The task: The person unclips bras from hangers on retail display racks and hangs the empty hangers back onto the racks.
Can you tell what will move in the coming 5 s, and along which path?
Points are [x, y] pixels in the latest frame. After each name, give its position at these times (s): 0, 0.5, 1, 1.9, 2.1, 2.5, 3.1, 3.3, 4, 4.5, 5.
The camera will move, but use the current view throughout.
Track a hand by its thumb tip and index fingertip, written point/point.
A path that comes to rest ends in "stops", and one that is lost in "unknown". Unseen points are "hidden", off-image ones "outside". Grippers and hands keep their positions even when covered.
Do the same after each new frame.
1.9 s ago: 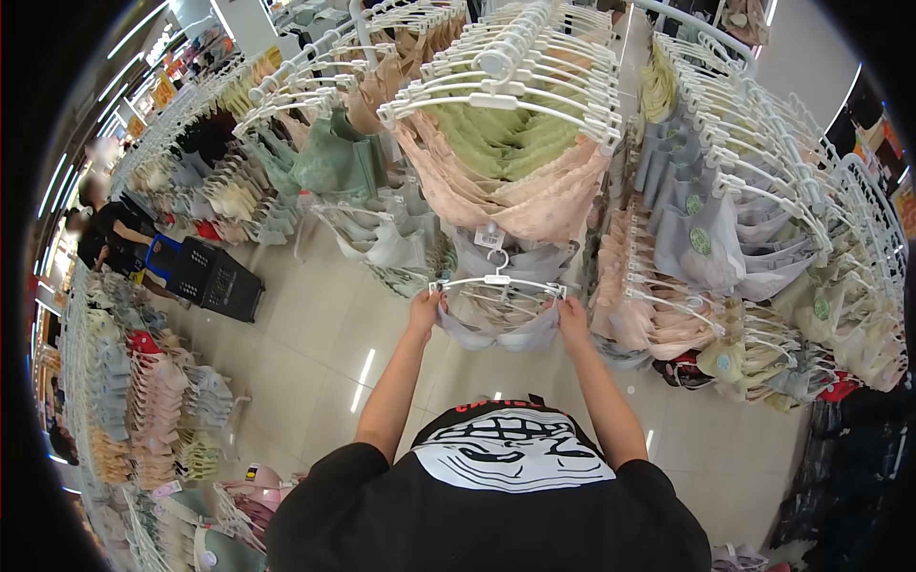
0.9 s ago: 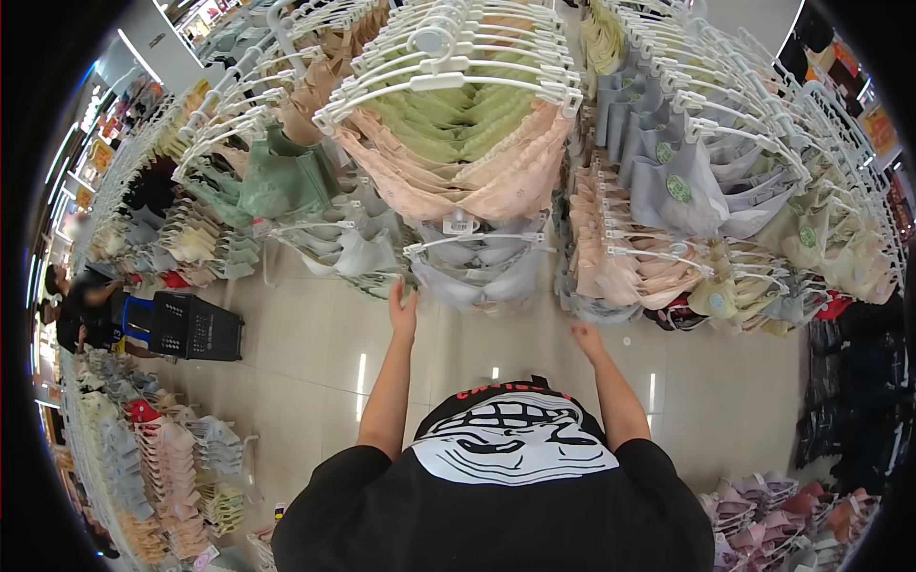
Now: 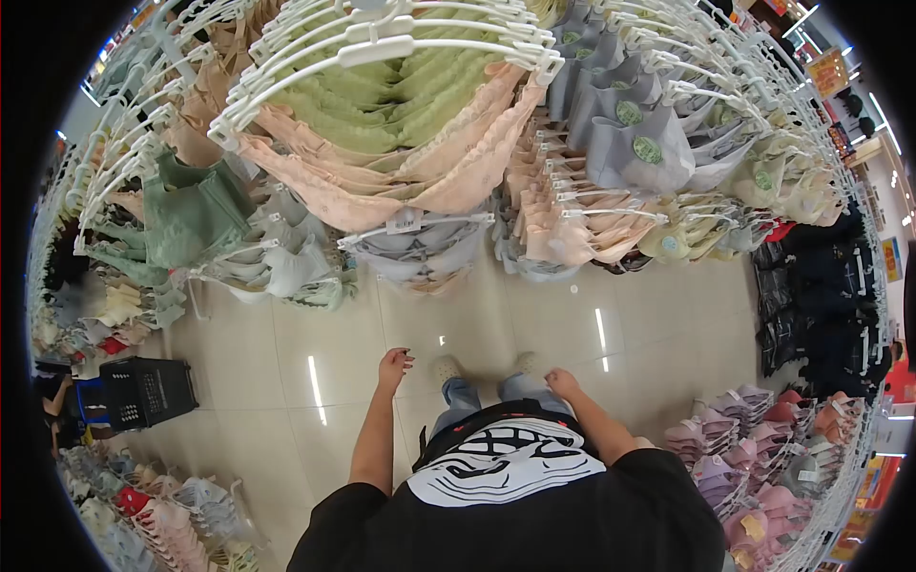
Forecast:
pale yellow bra on a white clip hanger: [687, 240] [687, 240] [687, 240] [687, 240] [697, 230] [704, 236] [769, 270] [772, 281] [798, 281] stops
left hand: [403, 355]/[407, 353] [439, 439]/[439, 440] [592, 344]/[588, 344] [712, 249]/[711, 242] [718, 224]/[715, 219] [726, 225]/[723, 220] [790, 259]/[787, 256] [790, 267]/[788, 265] [819, 267]/[820, 261] stops
right hand: [544, 380]/[545, 379] [544, 381]/[539, 378] [676, 406]/[671, 403] [670, 393]/[666, 393] [720, 335]/[716, 334] [735, 319]/[730, 316] [789, 274]/[790, 259] [797, 273]/[796, 264] [816, 270]/[813, 267] stops

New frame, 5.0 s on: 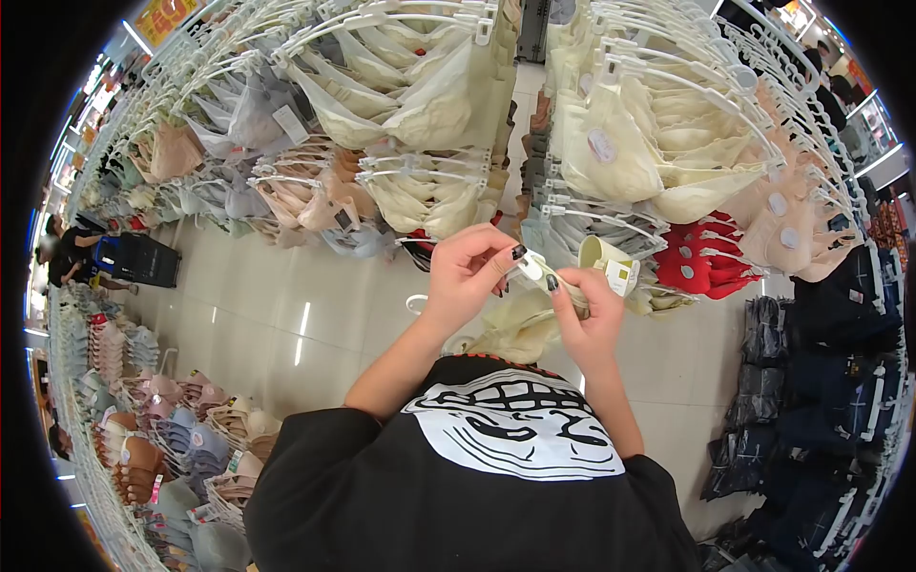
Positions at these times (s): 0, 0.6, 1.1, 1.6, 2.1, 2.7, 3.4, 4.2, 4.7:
pale yellow bra on a white clip hanger: [521, 317] [517, 327] [511, 329] [544, 305] [588, 311] [451, 283] [510, 304] [491, 289] [496, 294]
left hand: [516, 254]/[518, 255] [520, 275]/[523, 272] [518, 287]/[520, 274] [430, 229]/[421, 201] [496, 305]/[506, 291] [516, 304]/[516, 288] [515, 299]/[518, 285] [527, 309]/[525, 286] [522, 295]/[525, 302]
right hand: [557, 286]/[560, 279] [553, 307]/[556, 297] [542, 311]/[545, 299] [654, 302]/[647, 286] [688, 315]/[673, 300] [582, 315]/[591, 291] [554, 308]/[562, 287] [564, 294]/[570, 286] [537, 320]/[556, 277]

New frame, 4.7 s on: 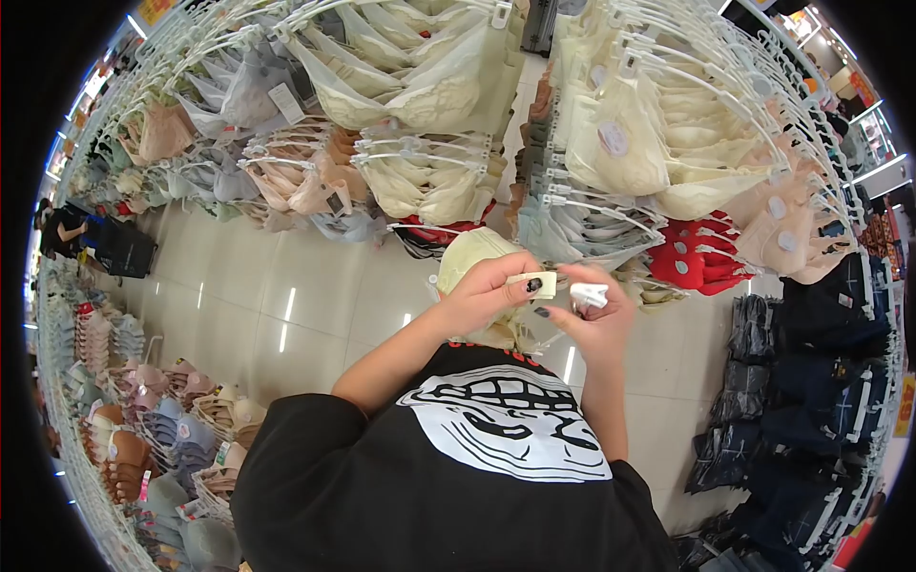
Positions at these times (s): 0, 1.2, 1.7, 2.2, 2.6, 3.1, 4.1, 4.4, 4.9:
pale yellow bra on a white clip hanger: [498, 283] [497, 279] [491, 265] [487, 261] [489, 261] [489, 266] [504, 302] [474, 265] [416, 213]
left hand: [533, 286]/[534, 293] [539, 313]/[547, 303] [533, 303]/[540, 291] [538, 302]/[543, 290] [540, 303]/[545, 291] [535, 306]/[541, 293] [514, 282]/[512, 275] [382, 207]/[389, 213] [334, 194]/[343, 198]
right hand: [546, 311]/[566, 268] [552, 326]/[565, 285] [596, 299]/[595, 287] [592, 301]/[585, 289] [586, 304]/[580, 291] [580, 302]/[574, 291] [554, 286]/[560, 265] [577, 302]/[580, 295] [540, 297]/[540, 290]

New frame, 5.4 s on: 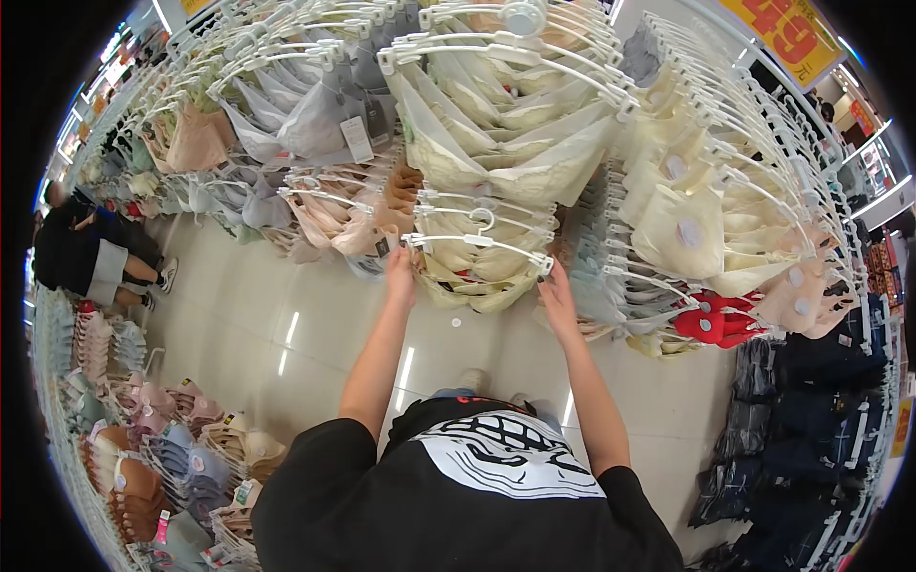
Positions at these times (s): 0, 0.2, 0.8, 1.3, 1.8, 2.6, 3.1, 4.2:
pale yellow bra on a white clip hanger: [477, 275] [478, 274] [473, 256] stops
red bra on a white clip hanger: [717, 327] [717, 327] [717, 327] [717, 327] [717, 327] [717, 327] [723, 332] [745, 364]
left hand: [404, 243]/[413, 248] [408, 246]/[417, 249] [401, 252]/[402, 244] [412, 406]/[409, 403] [544, 354]/[542, 355] [636, 380]/[636, 378] [714, 320]/[714, 305] [750, 373]/[754, 364]
right hand: [542, 285]/[555, 259] [537, 283]/[551, 255] [524, 305]/[541, 281] [556, 467]/[551, 469] [601, 445]/[597, 438] [609, 504]/[605, 505] [725, 382]/[727, 377] [767, 358]/[767, 349]

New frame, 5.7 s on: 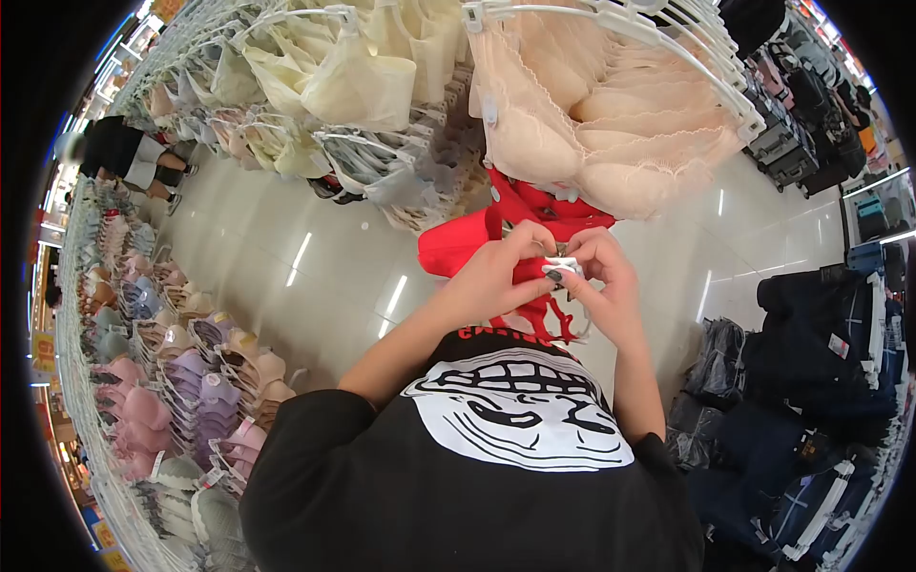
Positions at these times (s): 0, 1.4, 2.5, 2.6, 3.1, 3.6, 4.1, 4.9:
red bra on a white clip hanger: [508, 282] [530, 283] [532, 292] [531, 293] [533, 291] [534, 290] [530, 289] [527, 289]
left hand: [555, 286]/[547, 250] [532, 264]/[539, 251] [533, 267]/[542, 257] [534, 268]/[543, 257] [538, 267]/[546, 252] [541, 267]/[551, 260] [539, 274]/[547, 259] [534, 267]/[536, 254]
right hand: [559, 273]/[572, 267] [596, 246]/[593, 234] [602, 241]/[598, 247] [601, 241]/[598, 247] [590, 245]/[587, 238] [584, 242]/[579, 240] [589, 238]/[586, 242] [573, 232]/[568, 238]

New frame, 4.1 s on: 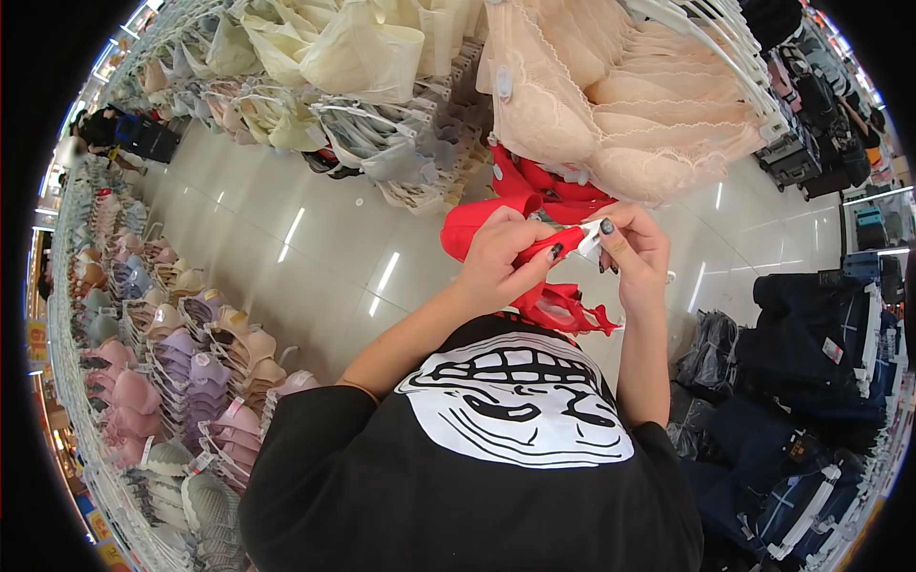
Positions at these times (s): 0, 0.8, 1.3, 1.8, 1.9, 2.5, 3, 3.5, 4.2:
red bra on a white clip hanger: [532, 272] [521, 273] [520, 271] [516, 270] [516, 270] [512, 276] stops
left hand: [550, 258]/[559, 243] [544, 250]/[547, 237] [544, 249]/[546, 233] [540, 241]/[542, 233] [540, 242]/[541, 232] [536, 248]/[538, 237] [536, 248]/[539, 240] stops
right hand: [605, 224]/[601, 227] [587, 216]/[582, 222] [583, 214]/[576, 214] [579, 209]/[578, 219] [583, 208]/[582, 218] [578, 216]/[576, 224] [578, 211]/[577, 222] [573, 212]/[572, 221] [569, 222]/[564, 218]

